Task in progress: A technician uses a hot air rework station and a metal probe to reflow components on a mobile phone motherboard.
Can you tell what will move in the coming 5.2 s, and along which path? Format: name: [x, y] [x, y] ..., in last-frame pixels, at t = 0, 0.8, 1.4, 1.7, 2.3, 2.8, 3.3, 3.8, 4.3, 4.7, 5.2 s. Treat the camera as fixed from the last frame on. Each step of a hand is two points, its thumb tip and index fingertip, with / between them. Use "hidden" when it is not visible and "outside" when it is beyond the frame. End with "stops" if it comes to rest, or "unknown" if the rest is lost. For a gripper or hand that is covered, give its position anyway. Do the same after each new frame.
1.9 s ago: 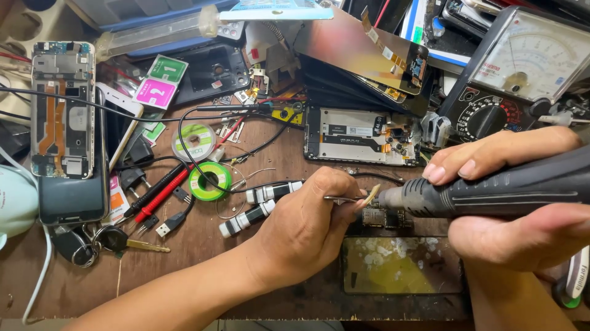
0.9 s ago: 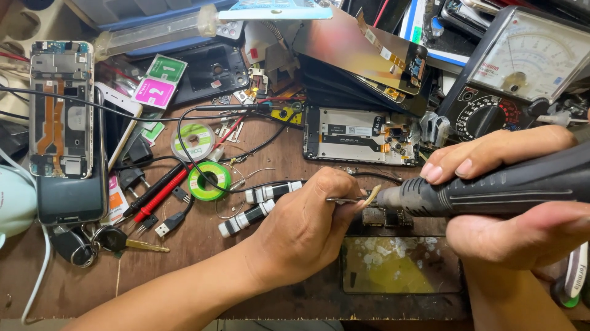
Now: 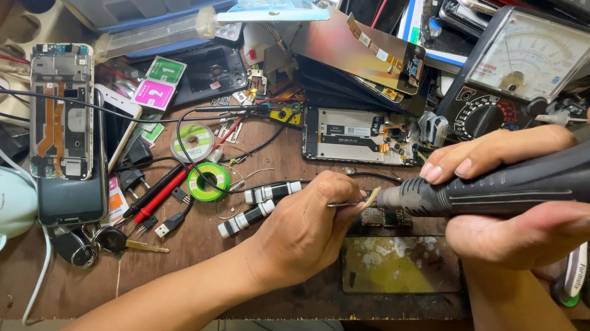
metal tweezers with yellowish end: [353, 203] [354, 202] [343, 201] [342, 195] [343, 187] [343, 186] [344, 186] [346, 193] [349, 197] [355, 209] [356, 213]
left hand: [354, 207]/[354, 198] [355, 205]/[353, 193] [346, 205]/[341, 198] [350, 200]/[340, 192] [350, 195]/[346, 182] [351, 193]/[346, 179] [351, 193]/[345, 181] [353, 199]/[349, 185] [355, 205]/[350, 191] [358, 211]/[355, 200] [361, 215]/[354, 206]

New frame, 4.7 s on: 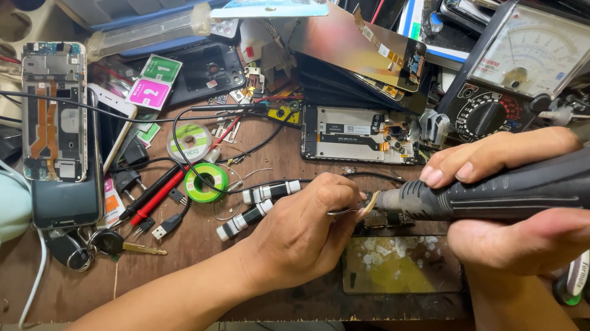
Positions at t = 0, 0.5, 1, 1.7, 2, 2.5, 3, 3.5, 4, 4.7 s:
left hand: [358, 212]/[354, 201] [361, 217]/[353, 207] [360, 214]/[354, 207] [358, 210]/[354, 201] [359, 212]/[353, 207] [358, 214]/[355, 213] [355, 209]/[352, 203] stops
right hand: [577, 227]/[481, 170] [584, 230]/[485, 174] [585, 228]/[487, 173] [585, 228]/[489, 173] [586, 228]/[486, 173] [589, 231]/[488, 171] [585, 231]/[489, 174] [585, 231]/[487, 172] [589, 233]/[485, 172] outside/[487, 173]

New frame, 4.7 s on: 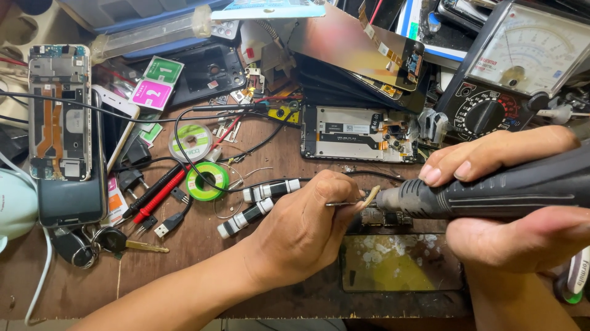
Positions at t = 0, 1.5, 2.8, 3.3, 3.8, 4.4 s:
right hand: [581, 223]/[483, 170] [574, 225]/[477, 175] [572, 222]/[479, 171] [568, 220]/[481, 170] [572, 220]/[479, 169] [576, 219]/[480, 168]

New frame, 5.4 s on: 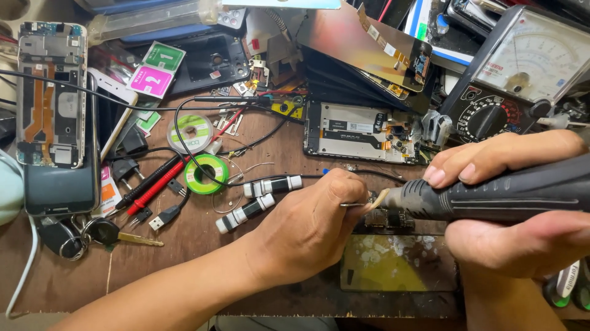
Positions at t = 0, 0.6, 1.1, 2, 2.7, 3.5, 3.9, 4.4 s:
black hot air gun: [489, 195] [478, 189] [477, 191] [481, 191] [485, 193] stops
left hand: [361, 203]/[359, 202] [361, 203]/[358, 199] [361, 205]/[359, 201] [354, 203]/[360, 202] [347, 199]/[362, 203] [361, 202]/[360, 200] stops
right hand: [579, 228]/[484, 177] [554, 213]/[473, 175] [553, 214]/[476, 173] [560, 214]/[479, 175] [568, 219]/[477, 178] stops

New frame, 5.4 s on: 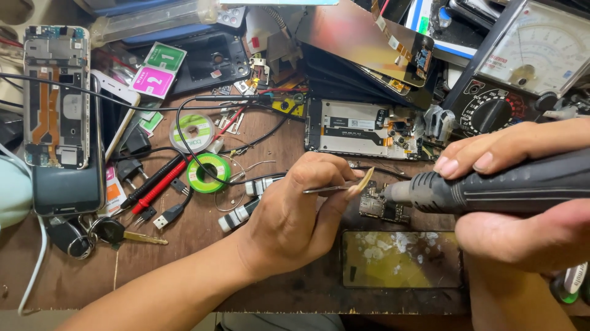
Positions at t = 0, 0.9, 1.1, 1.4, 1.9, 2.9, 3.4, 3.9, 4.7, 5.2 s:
black hot air gun: [494, 188] [495, 179] [492, 178] [490, 178] [486, 177] [489, 182] stops
metal tweezers with yellowish end: [340, 188] [352, 188] [352, 187] [353, 187] [355, 189] [360, 195] stops
left hand: [347, 193]/[337, 183] [355, 193]/[353, 181] [354, 193]/[355, 180] [355, 193]/[354, 179] [355, 194]/[354, 182] [360, 197]/[358, 187] [359, 197]/[356, 187] stops
right hand: [586, 213]/[497, 165] [584, 200]/[486, 167] [580, 193]/[480, 158] [572, 192]/[477, 159] [570, 191]/[478, 158] [573, 196]/[480, 164] [568, 196]/[478, 165] [568, 193]/[479, 164] [566, 197]/[481, 164] [572, 204]/[484, 165]

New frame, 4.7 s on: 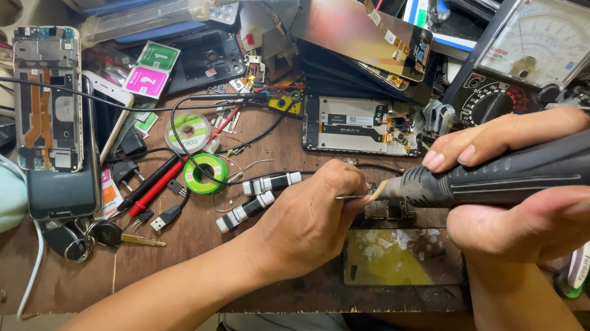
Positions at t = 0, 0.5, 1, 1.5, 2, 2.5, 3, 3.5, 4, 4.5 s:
black hot air gun: [490, 178] [492, 182] [492, 182] [492, 182] [491, 182] [492, 182] [491, 183] [492, 184] [494, 193] [494, 191]
metal tweezers with yellowish end: [361, 196] [360, 195] [362, 201] [363, 202] [364, 202] [364, 202] [364, 203] [359, 198] [355, 214] [358, 220]
left hand: [361, 197]/[358, 192] [360, 196]/[357, 190] [364, 198]/[360, 196] [363, 199]/[360, 195] [362, 197]/[360, 195] [363, 198]/[360, 196] [361, 198]/[360, 196] [359, 199]/[356, 190] [360, 217]/[352, 207] [364, 221]/[357, 211]
right hand: [574, 195]/[483, 160] [580, 203]/[486, 162] [581, 202]/[486, 161] [581, 202]/[483, 164] [583, 201]/[486, 164] [583, 203]/[487, 161] [578, 202]/[488, 162] [583, 208]/[490, 160] [589, 224]/[493, 168] [589, 219]/[488, 168]

